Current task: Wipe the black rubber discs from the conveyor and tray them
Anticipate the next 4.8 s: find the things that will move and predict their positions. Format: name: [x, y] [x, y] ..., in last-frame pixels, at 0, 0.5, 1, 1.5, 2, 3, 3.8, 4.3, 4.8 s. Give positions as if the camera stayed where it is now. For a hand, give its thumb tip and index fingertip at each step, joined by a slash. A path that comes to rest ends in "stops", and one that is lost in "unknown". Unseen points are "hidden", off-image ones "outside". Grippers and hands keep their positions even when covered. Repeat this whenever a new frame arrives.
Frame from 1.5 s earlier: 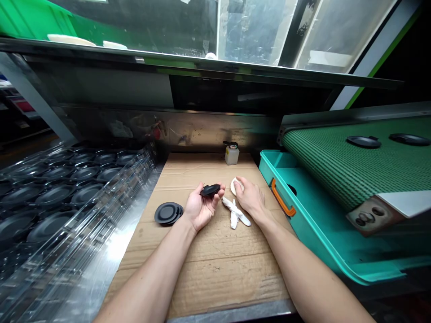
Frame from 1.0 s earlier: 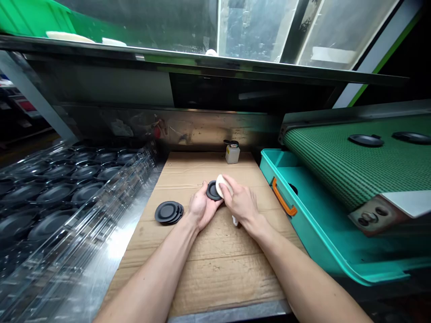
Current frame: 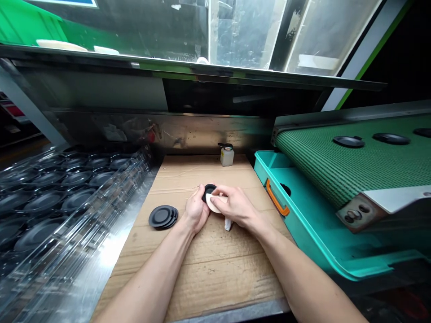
black rubber disc: [210, 193] [211, 194] [208, 196] [210, 192] [214, 192] [219, 194] [209, 194] [211, 196] [214, 198]
white wiping pad: [213, 203] [215, 197] [211, 195] [233, 180] [231, 186] [231, 186] [213, 206] [222, 199] [223, 208]
left hand: [205, 185]/[214, 184] [207, 185]/[214, 185] [206, 186]/[214, 186] [203, 185]/[213, 184] [212, 186]/[217, 180] [229, 202]/[211, 171] [204, 186]/[212, 183] [207, 187]/[215, 186] [211, 188]/[219, 188]
right hand: [217, 195]/[216, 194] [218, 192]/[219, 191] [218, 188]/[217, 182] [234, 179]/[234, 174] [233, 183]/[234, 181] [232, 184]/[234, 181] [213, 199]/[211, 197] [220, 196]/[215, 195] [224, 203]/[219, 202]

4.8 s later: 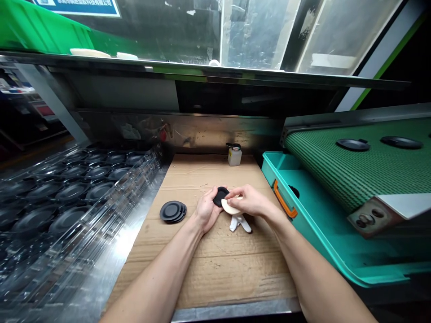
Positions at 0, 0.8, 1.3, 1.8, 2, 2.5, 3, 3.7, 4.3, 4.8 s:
black rubber disc: [221, 196] [221, 196] [219, 196] [220, 195] [218, 195] [228, 194] [229, 195] [219, 203] [195, 175] [193, 176]
white wiping pad: [230, 206] [230, 205] [222, 186] [224, 186] [238, 180] [238, 185] [238, 186] [237, 187] [237, 185] hidden
left hand: [218, 187]/[226, 187] [217, 187]/[225, 188] [214, 188]/[222, 187] [215, 187]/[224, 188] [213, 186]/[224, 188] [239, 203]/[224, 174] [242, 205]/[224, 174] [230, 204]/[222, 197] [199, 182]/[193, 161] [354, 129]/[345, 120]
right hand: [230, 202]/[225, 201] [227, 199]/[222, 198] [222, 190]/[220, 183] [227, 187]/[226, 180] [240, 180]/[240, 175] [240, 182]/[241, 180] [240, 183]/[241, 180] [240, 184]/[241, 181] [240, 183]/[240, 181] [245, 184]/[242, 184]

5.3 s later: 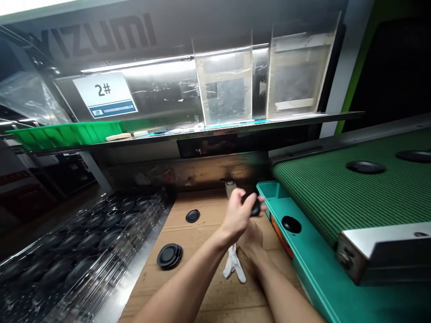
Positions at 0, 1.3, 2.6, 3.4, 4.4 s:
black rubber disc: [251, 205] [210, 227] [212, 227] stops
white wiping pad: hidden [215, 218] [212, 237] [213, 240] [216, 221]
left hand: [257, 192]/[249, 197] [204, 222]/[214, 218] [207, 221]/[216, 220] stops
right hand: [240, 224]/[239, 227] [211, 225]/[220, 213] [211, 229]/[211, 228] [216, 233]/[213, 232] [215, 225]/[218, 214]

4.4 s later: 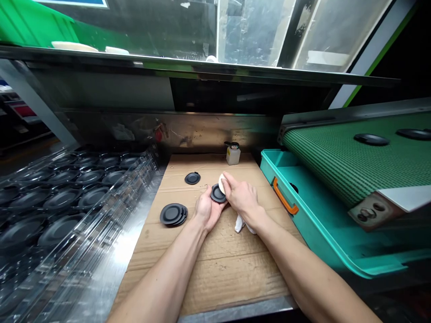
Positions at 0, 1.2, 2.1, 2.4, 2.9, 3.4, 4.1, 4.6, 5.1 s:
black rubber disc: [218, 193] [216, 192] [221, 200] [221, 197] [213, 192] [218, 241] [222, 242] stops
black rubber disc: [172, 214] [172, 214] [172, 214] [172, 214] [172, 214] [172, 214] [153, 223] [184, 238] [217, 239]
white wiping pad: [222, 184] [241, 180] [222, 187] [229, 184] [224, 187] [236, 188] stops
left hand: [212, 186]/[223, 183] [209, 185]/[221, 183] [218, 186]/[224, 182] [216, 186]/[225, 184] [205, 183]/[215, 181] [227, 238]/[225, 225] [133, 223]/[165, 209] [172, 238]/[197, 223] [240, 250]/[225, 223]
right hand: [222, 187]/[223, 178] [244, 177]/[246, 172] [226, 186]/[225, 177] [229, 185]/[231, 177] [227, 189]/[228, 178] [238, 187]/[237, 183] stops

